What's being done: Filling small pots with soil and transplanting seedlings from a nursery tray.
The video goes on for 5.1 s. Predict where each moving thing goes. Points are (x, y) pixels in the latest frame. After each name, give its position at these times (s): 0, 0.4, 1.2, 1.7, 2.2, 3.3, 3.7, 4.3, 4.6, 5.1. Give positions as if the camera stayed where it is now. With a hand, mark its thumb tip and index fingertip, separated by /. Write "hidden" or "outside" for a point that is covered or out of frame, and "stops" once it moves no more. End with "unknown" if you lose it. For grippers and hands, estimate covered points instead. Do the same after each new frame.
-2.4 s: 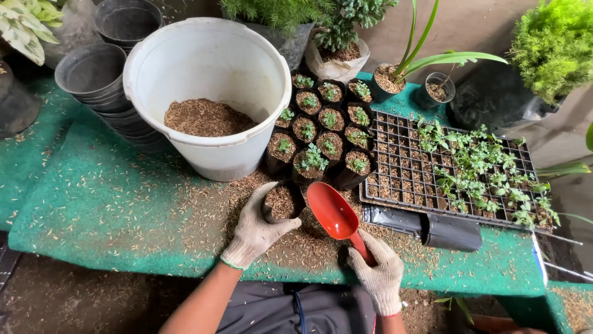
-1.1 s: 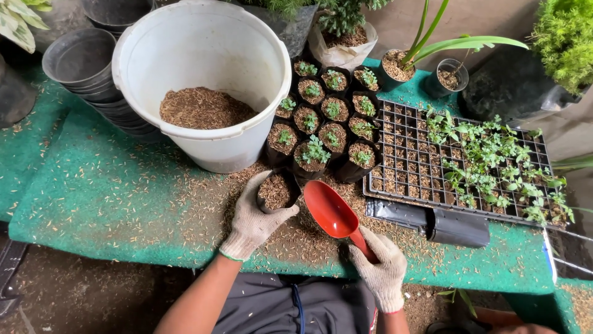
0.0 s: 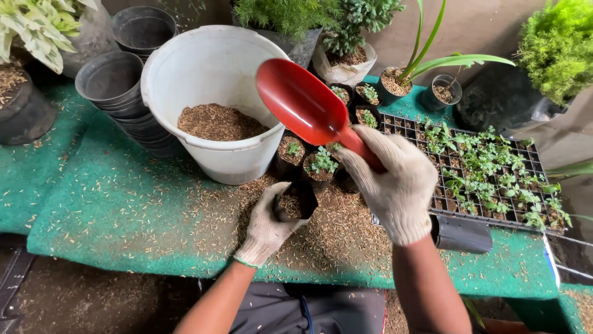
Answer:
red plastic scoop: (313, 111) (237, 96) (236, 133) (225, 121) (230, 93) (367, 195) (343, 201) (342, 200) (337, 199) (348, 202)
left hand: (309, 219)/(288, 185) (312, 216)/(288, 185) (314, 217)/(292, 184) (312, 221)/(295, 187) (297, 211)/(287, 187) (308, 220)/(287, 187) stops
right hand: (340, 152)/(355, 129) (254, 87)/(266, 91) (243, 108)/(241, 110) (243, 121)/(243, 119) (259, 97)/(260, 98) (385, 226)/(394, 213) (376, 221)/(370, 205) (383, 216)/(371, 199) (382, 218)/(377, 213) (398, 215)/(397, 217)

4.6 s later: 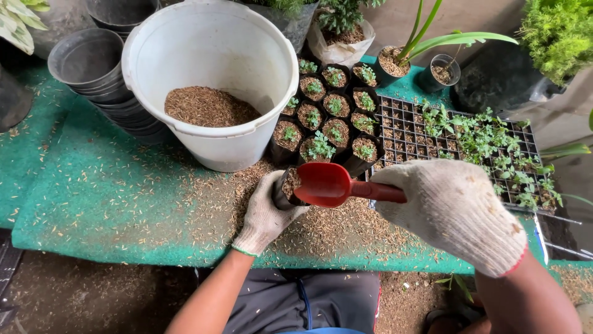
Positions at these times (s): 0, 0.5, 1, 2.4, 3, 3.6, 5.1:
red plastic scoop: (337, 186) (349, 189) (270, 65) (271, 75) (367, 165) (363, 168) (239, 122)
small black plastic nursery pot: (290, 189) (292, 190) (299, 193) (296, 188) (293, 186) (294, 186) (317, 204)
left hand: (309, 210)/(290, 175) (308, 209)/(286, 175) (309, 210)/(293, 175) (307, 207)/(288, 173) (307, 205)/(288, 174) (308, 205)/(287, 174) (324, 226)/(307, 190)
right hand: (384, 205)/(378, 200) (400, 202)/(399, 203) (311, 93)/(317, 79) (317, 95)/(305, 76) (414, 178)/(398, 162) (392, 193)/(395, 162) (315, 237)/(331, 185)

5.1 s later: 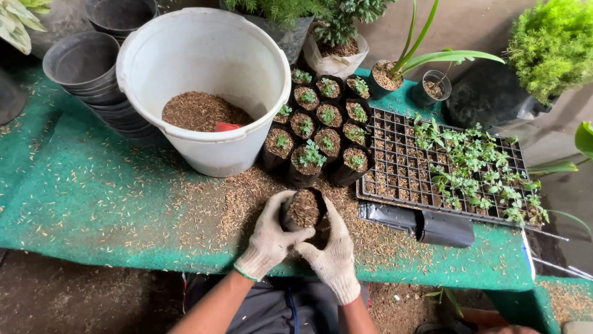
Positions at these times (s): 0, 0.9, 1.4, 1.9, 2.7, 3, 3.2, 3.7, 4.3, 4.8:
small black plastic nursery pot: (305, 211) (310, 217) (312, 212) (309, 212) (319, 213) (315, 220) (314, 218) (318, 214) (315, 213) (319, 210)
left hand: (311, 233)/(295, 196) (304, 237)/(305, 195) (304, 234)/(299, 194) (304, 237)/(298, 191) (305, 238)/(315, 191) (297, 239)/(312, 194) (299, 238)/(311, 192) (322, 235)/(311, 191) (322, 234)/(309, 194) (323, 228)/(311, 190)
right hand: (301, 244)/(319, 192) (293, 233)/(313, 192) (300, 229)/(324, 195) (293, 236)/(322, 194) (299, 230)/(341, 190) (301, 237)/(347, 196) (300, 235)/(345, 195) (323, 233)/(347, 194) (364, 226)/(345, 224) (459, 146)/(466, 136)

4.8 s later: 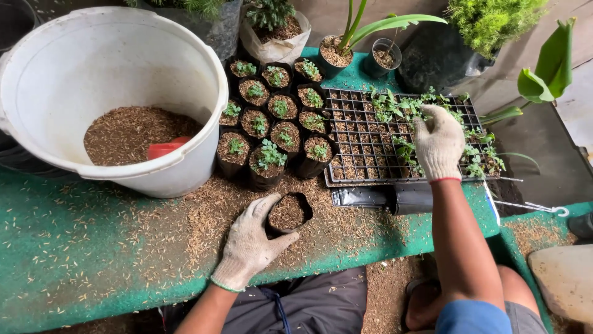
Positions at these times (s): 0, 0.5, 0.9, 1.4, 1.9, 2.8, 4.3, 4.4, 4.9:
small green seedling: hidden hidden hidden (387, 112) (393, 112) (290, 207) (293, 213) stops
left hand: (297, 232)/(277, 194) (296, 233)/(278, 194) (296, 231)/(277, 193) (296, 231)/(277, 193) (297, 231)/(277, 192) (300, 236)/(278, 194) (297, 232)/(295, 208) (295, 233)/(294, 208) (297, 236)/(286, 203)
right hand: (417, 119)/(422, 108) (402, 116)/(393, 104) (397, 116)/(393, 119) (378, 121)/(387, 110) (395, 108)/(396, 113) (301, 204)/(301, 209) (308, 208)/(297, 206) (312, 203)/(301, 201) (314, 207)/(309, 205)

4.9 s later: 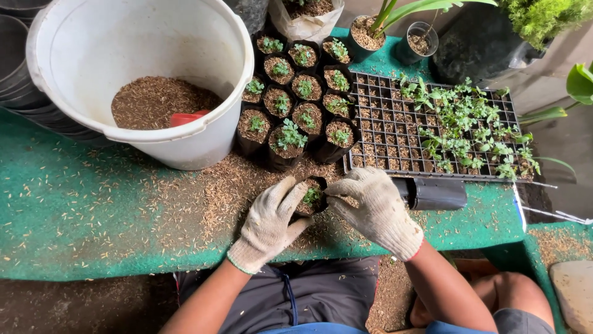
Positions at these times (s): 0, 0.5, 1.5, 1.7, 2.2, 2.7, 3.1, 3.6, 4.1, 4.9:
left hand: (310, 221)/(302, 187) (304, 219)/(295, 181) (307, 217)/(311, 198) (307, 217)/(312, 199) (306, 217)/(311, 201) (308, 217)/(312, 201) (309, 217)/(312, 202) (310, 226)/(295, 171) (309, 234)/(302, 178) (304, 236)/(297, 179)
right hand: (330, 194)/(325, 191) (327, 204)/(316, 200) (326, 206)/(324, 203) (325, 206)/(326, 205) (333, 202)/(330, 191) (341, 197)/(344, 198) (320, 219)/(339, 175) (300, 223)/(315, 179) (314, 211)/(314, 181) (334, 209)/(343, 183)

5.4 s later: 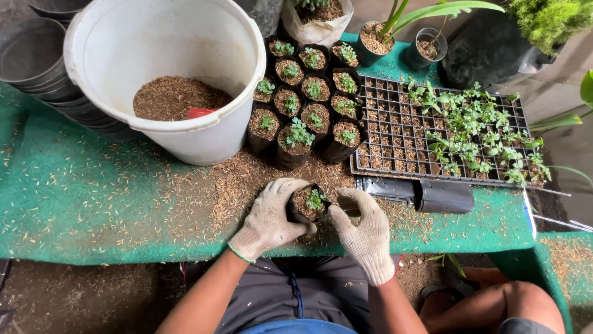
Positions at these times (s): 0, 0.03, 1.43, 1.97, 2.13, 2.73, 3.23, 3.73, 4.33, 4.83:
red plastic scoop: (200, 113) (200, 113) (200, 113) (200, 113) (200, 113) (191, 89) (183, 68) (203, 99) (173, 76) (249, 66)
small black plastic nursery pot: (309, 204) (308, 204) (306, 195) (307, 195) (305, 195) (308, 194) stops
small green seedling: (315, 199) (315, 198) (306, 190) (308, 188) stops
left hand: (312, 230)/(307, 183) (312, 231)/(307, 184) (318, 216)/(301, 171) (317, 216)/(306, 169) (319, 218)/(306, 169) (320, 215)/(306, 168) (320, 215)/(308, 169) (317, 214)/(309, 168) (321, 216)/(308, 168) (308, 211)/(305, 164)
right hand: (329, 207)/(339, 192) (327, 206)/(339, 192) (326, 218)/(332, 206) (225, 83)/(232, 48) (167, 68)/(172, 23) (210, 68)/(217, 71) (199, 73)/(218, 35) (193, 91)/(216, 91) (212, 78)/(229, 87) (299, 91)/(298, 70)

